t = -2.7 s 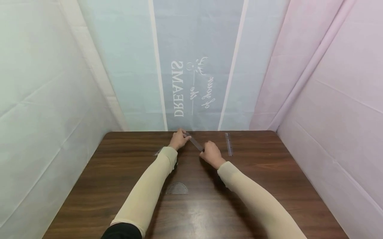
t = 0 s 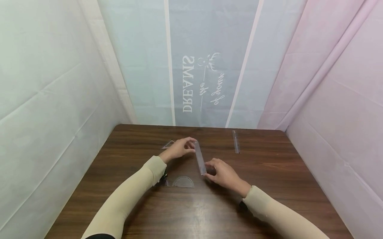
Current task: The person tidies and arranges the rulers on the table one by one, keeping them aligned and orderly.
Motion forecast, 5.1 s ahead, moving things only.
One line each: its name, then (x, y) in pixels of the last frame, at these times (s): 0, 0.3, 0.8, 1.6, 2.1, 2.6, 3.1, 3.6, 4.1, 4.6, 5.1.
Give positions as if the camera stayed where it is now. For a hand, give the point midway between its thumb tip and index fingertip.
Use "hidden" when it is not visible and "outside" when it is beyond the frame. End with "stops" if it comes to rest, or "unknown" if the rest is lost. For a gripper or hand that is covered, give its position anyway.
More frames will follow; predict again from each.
clear straight ruler: (200, 158) (200, 162) (200, 167) (199, 170) stops
left hand: (198, 147) (199, 150) (200, 155) (200, 159) stops
right hand: (207, 172) (207, 177) (206, 181) (204, 186) (204, 187) (204, 187) (204, 187) (204, 187) (205, 186) (206, 182) (220, 165)

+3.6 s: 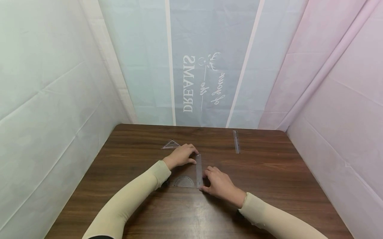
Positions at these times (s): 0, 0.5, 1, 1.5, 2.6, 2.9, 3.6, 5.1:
right hand: (205, 186) (205, 186) (206, 182) (220, 165) (241, 153) (240, 153) (241, 152) (241, 156)

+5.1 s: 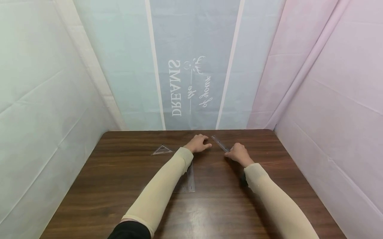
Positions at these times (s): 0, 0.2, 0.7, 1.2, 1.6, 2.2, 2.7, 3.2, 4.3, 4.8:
bluish clear straight ruler: (221, 145) (219, 146) (216, 145) (214, 144) (213, 144) (209, 145) (205, 149) (203, 157) (202, 170) (201, 173)
left hand: (213, 142) (212, 141) (210, 139) (209, 138) (207, 137) (205, 137) (202, 139) (201, 144) (202, 160) (201, 163)
right hand: (231, 157) (231, 157) (227, 158) (225, 155) (224, 155) (219, 155) (215, 159) (212, 166) (210, 184) (208, 187)

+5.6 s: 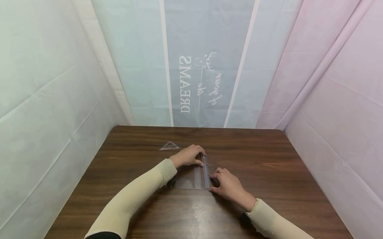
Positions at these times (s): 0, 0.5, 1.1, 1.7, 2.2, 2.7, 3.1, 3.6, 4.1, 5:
bluish clear straight ruler: (206, 172) (206, 171) (208, 172) (206, 172) (200, 178) stops
left hand: (207, 161) (207, 162) (207, 162) (208, 160) (199, 154) (182, 149) (172, 147) stops
right hand: (213, 187) (213, 187) (213, 187) (212, 187) (209, 178) (196, 164) (190, 156) (183, 149) (179, 148) (177, 149)

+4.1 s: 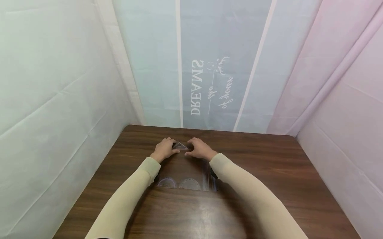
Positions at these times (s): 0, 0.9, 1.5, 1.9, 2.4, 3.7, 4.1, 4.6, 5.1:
clear triangular set square: (180, 147) (180, 148) (181, 147) (181, 147) (181, 147) (186, 148) (194, 151) (202, 156) (212, 162)
left hand: (179, 148) (181, 149) (180, 150) (179, 150) (180, 149) (186, 149) (194, 152) (203, 156) (213, 162)
right hand: (189, 149) (186, 150) (186, 150) (186, 150) (186, 151) (194, 149) (201, 153) (210, 158) (220, 164)

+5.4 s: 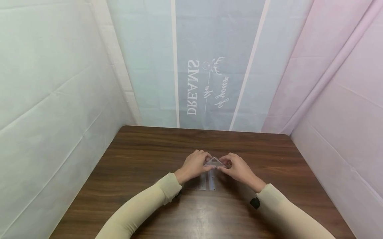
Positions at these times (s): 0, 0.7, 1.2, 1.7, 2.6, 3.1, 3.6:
clear triangular set square: (215, 163) (223, 174) (227, 179) (229, 182) stops
left hand: (216, 165) (225, 176) (227, 181) (228, 186) stops
right hand: (222, 167) (232, 178) (236, 183) (237, 185) stops

